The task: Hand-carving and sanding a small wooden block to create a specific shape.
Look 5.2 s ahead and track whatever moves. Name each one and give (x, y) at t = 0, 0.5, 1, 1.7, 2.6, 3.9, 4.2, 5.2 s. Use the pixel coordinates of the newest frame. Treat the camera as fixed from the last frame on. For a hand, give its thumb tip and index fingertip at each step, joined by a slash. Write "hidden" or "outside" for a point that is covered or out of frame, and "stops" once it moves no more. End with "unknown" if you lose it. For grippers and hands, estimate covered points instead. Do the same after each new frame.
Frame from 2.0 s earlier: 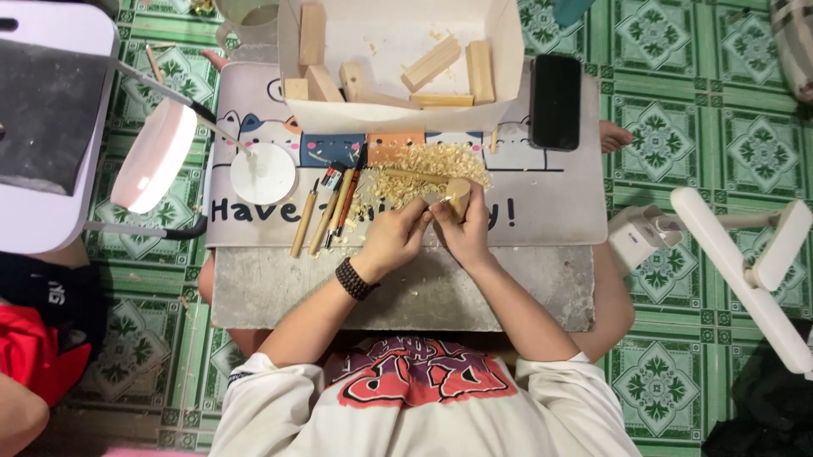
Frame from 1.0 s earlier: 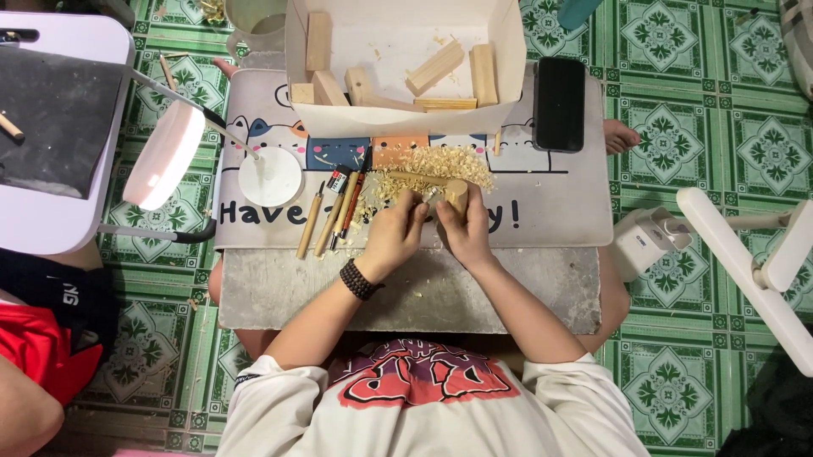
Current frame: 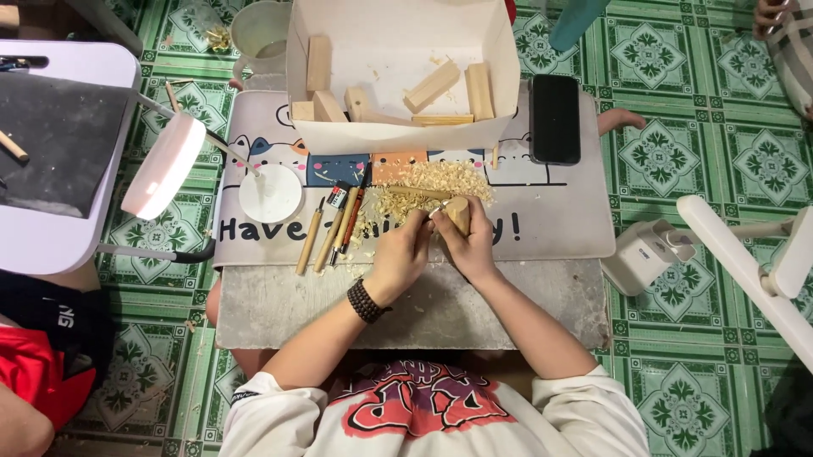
rounded wooden carving piece: (457, 215) (450, 211) (447, 195) (486, 188) (478, 196) (464, 201) (477, 189) (463, 198)
black-handled carving knife: (431, 217) (416, 210) (388, 200) (441, 221) (433, 203) (422, 194) (429, 200) (450, 219)
left hand: (428, 227)/(429, 222) (419, 216)/(420, 211) (402, 200)/(410, 192) (443, 225)/(449, 198) (430, 215)/(439, 186) (420, 207)/(428, 177) (428, 214)/(440, 183) (444, 230)/(445, 224)
right hand: (435, 214)/(448, 207) (438, 217)/(443, 205) (465, 213)/(463, 179) (492, 187)/(488, 166) (476, 201)/(486, 183) (460, 210)/(465, 179) (481, 196)/(487, 176) (440, 228)/(461, 172)

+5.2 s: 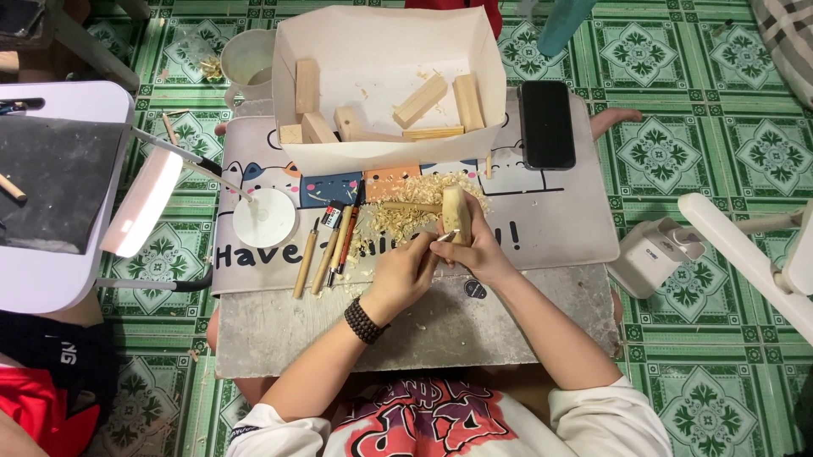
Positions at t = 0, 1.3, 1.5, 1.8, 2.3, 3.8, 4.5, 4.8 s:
rounded wooden carving piece: (455, 216) (260, 288) (128, 298) (50, 247) (51, 254) (406, 216) (444, 213) (428, 215)
black-handled carving knife: (443, 237) (172, 312) (100, 295) outside outside hidden (390, 220) (378, 214)
left hand: (438, 249)/(439, 243) (192, 312)/(219, 284) (58, 323)/(90, 305) outside/(22, 252) (2, 268)/(23, 247) (350, 215)/(355, 222) (418, 219)/(407, 195) (402, 211)/(395, 186)
right hand: (434, 247)/(452, 190) (483, 182)/(490, 176) (493, 183)/(498, 176) (496, 183)/(500, 180) (508, 179)/(510, 175) (423, 231)/(421, 205) (461, 214)/(463, 195) (432, 230)/(450, 209)

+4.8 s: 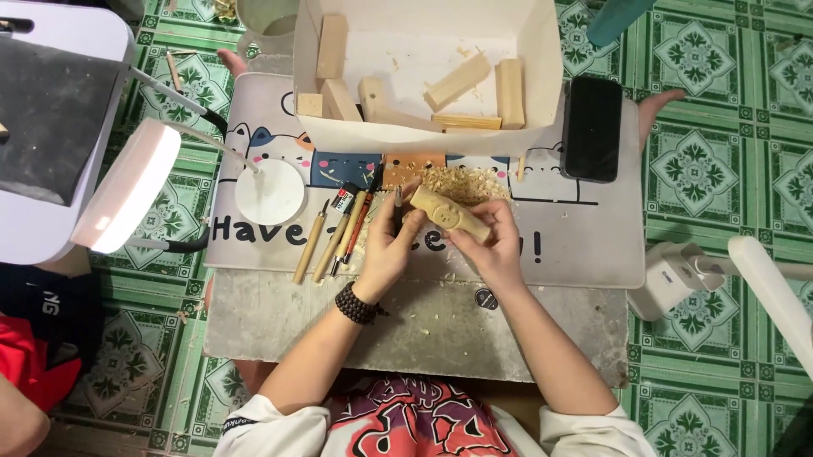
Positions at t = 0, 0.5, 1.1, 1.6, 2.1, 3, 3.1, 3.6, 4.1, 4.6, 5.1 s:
rounded wooden carving piece: (450, 215) (451, 211) (461, 214) (462, 217) (442, 243) (425, 245) stops
black-handled carving knife: (398, 209) (428, 216) (441, 227) (439, 231) (361, 192) (391, 233) stops
wooden-handled chisel: (329, 250) (329, 250) (329, 250) (329, 250) (329, 250) (353, 254) (356, 254) (371, 257) (462, 232) (467, 237) (461, 234)
left hand: (426, 212)/(420, 182) (425, 228)/(425, 216) (433, 241)/(437, 229) (435, 242)/(431, 245) (381, 210)/(387, 191) (331, 257)/(321, 258) (326, 256)/(313, 257) (365, 279)/(366, 278) (414, 265)/(407, 241) (430, 259)/(421, 240) (426, 256)/(421, 236)
right hand: (453, 232)/(473, 211) (444, 232)/(447, 207) (450, 236)/(460, 205) (442, 233)/(457, 202) (428, 257)/(441, 227) (434, 237)/(432, 217) (438, 236)/(435, 214) (436, 245)/(426, 241) (443, 239)/(442, 234) (443, 240)/(438, 238) (438, 242)/(436, 242)

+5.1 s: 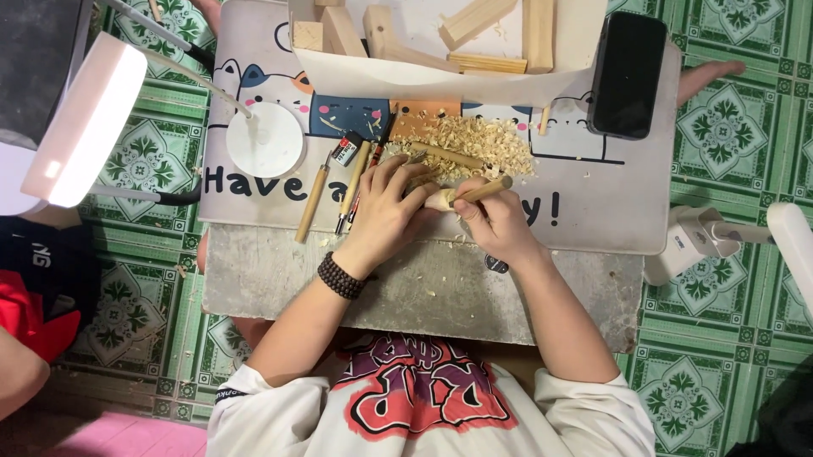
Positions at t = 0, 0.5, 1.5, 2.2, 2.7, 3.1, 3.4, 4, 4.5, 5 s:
wooden-handled chisel: (483, 190) (469, 202) (462, 197) (468, 195) (465, 197) (481, 190) (474, 193) hidden hidden hidden
rectangular wooden block: (478, 18) (478, 18) (478, 18) (499, 1) (450, 61) (392, 132) (428, 169) (466, 213) (440, 188) (482, 197)
left hand: (439, 211)/(436, 188) (436, 211)/(435, 188) (337, 175)/(326, 161) (505, 11)/outside (485, 41)/outside (366, 183)/(372, 115) (403, 211)/(422, 153) (424, 250)/(456, 219) (413, 229)/(462, 189) (457, 222)/(504, 197)
right hand: (456, 197)/(452, 197) (452, 204)/(449, 202) (444, 205)/(447, 207) (456, 205)/(459, 207) (451, 207)/(457, 210) (455, 206)/(454, 206) (453, 206)/(450, 209) (460, 204)/(443, 194) (454, 205)/(447, 200) (481, 199)/(487, 217)

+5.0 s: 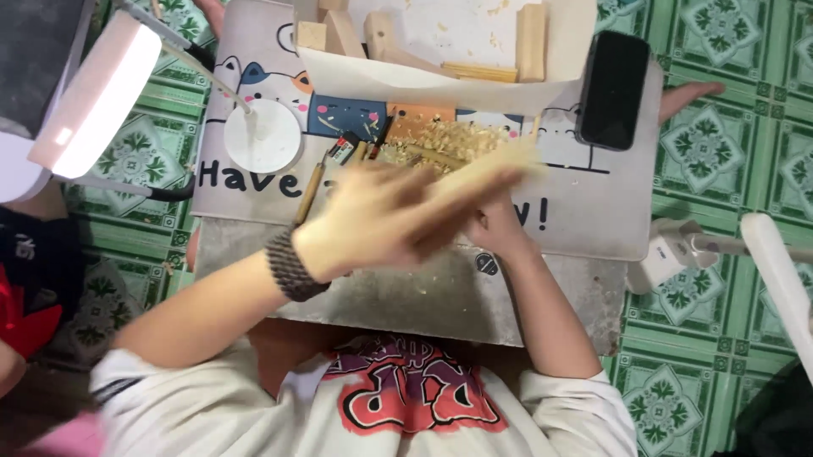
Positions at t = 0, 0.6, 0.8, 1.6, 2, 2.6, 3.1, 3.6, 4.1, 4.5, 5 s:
wooden-handled chisel: hidden (466, 169) (472, 155) (466, 194) (465, 197) (459, 191) (466, 175) (473, 159) (485, 173) (485, 171) (490, 194)
rectangular wooden block: (476, 184) (419, 183) (420, 177) (421, 176) (420, 177) (509, 244) (466, 183) (422, 148) (390, 160) (394, 162) (389, 157)
left hand: (456, 203)/(500, 176) (423, 202)/(422, 149) (419, 196)/(414, 145) (422, 193)/(414, 142) (421, 193)/(415, 141) (484, 261)/(484, 256) (437, 216)/(459, 203) (418, 185)/(431, 126) (386, 173)/(381, 138) (389, 176)/(385, 133) (381, 177)/(369, 134)
right hand: (470, 198)/(475, 215) (444, 190)/(449, 173) (451, 174)/(453, 168) (443, 200)/(444, 199) (442, 205)/(442, 206) (461, 200)/(455, 181) (458, 205)/(463, 199) (453, 180)/(459, 187) (454, 186)/(458, 180) (456, 187)/(454, 183) (462, 188)/(457, 179)

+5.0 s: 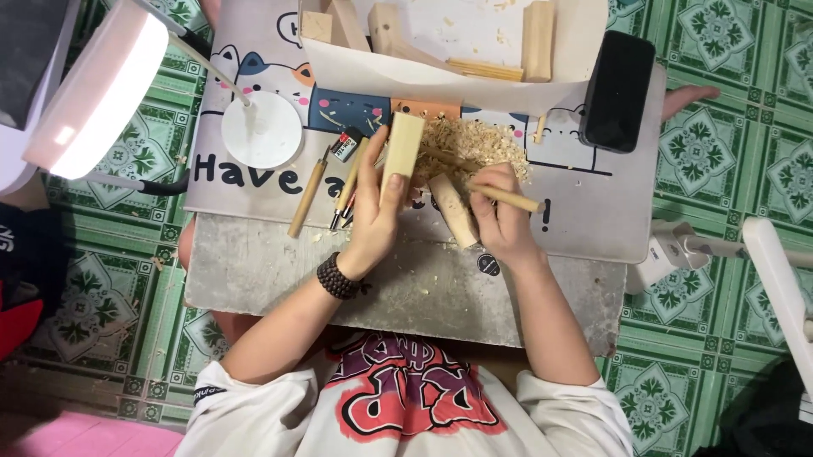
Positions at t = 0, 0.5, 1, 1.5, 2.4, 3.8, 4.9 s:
wooden-handled chisel: (504, 197) (476, 184) (466, 186) (457, 197) hidden hidden (466, 158)
rectangular wooden block: (401, 155) (393, 157) (394, 157) (398, 162) (421, 190) (403, 194) (382, 141)
left hand: (394, 176)/(382, 130) (380, 172)/(378, 135) (382, 171)/(380, 136) (387, 180)/(387, 138) (409, 222)/(435, 175) (395, 226)/(421, 186) (388, 185)/(389, 113)
right hand: (476, 189)/(470, 180) (459, 194)/(447, 189) (453, 197)/(442, 192) (444, 202)/(439, 197) (447, 200)/(450, 204) (443, 197)/(434, 197) (456, 193)/(456, 190)

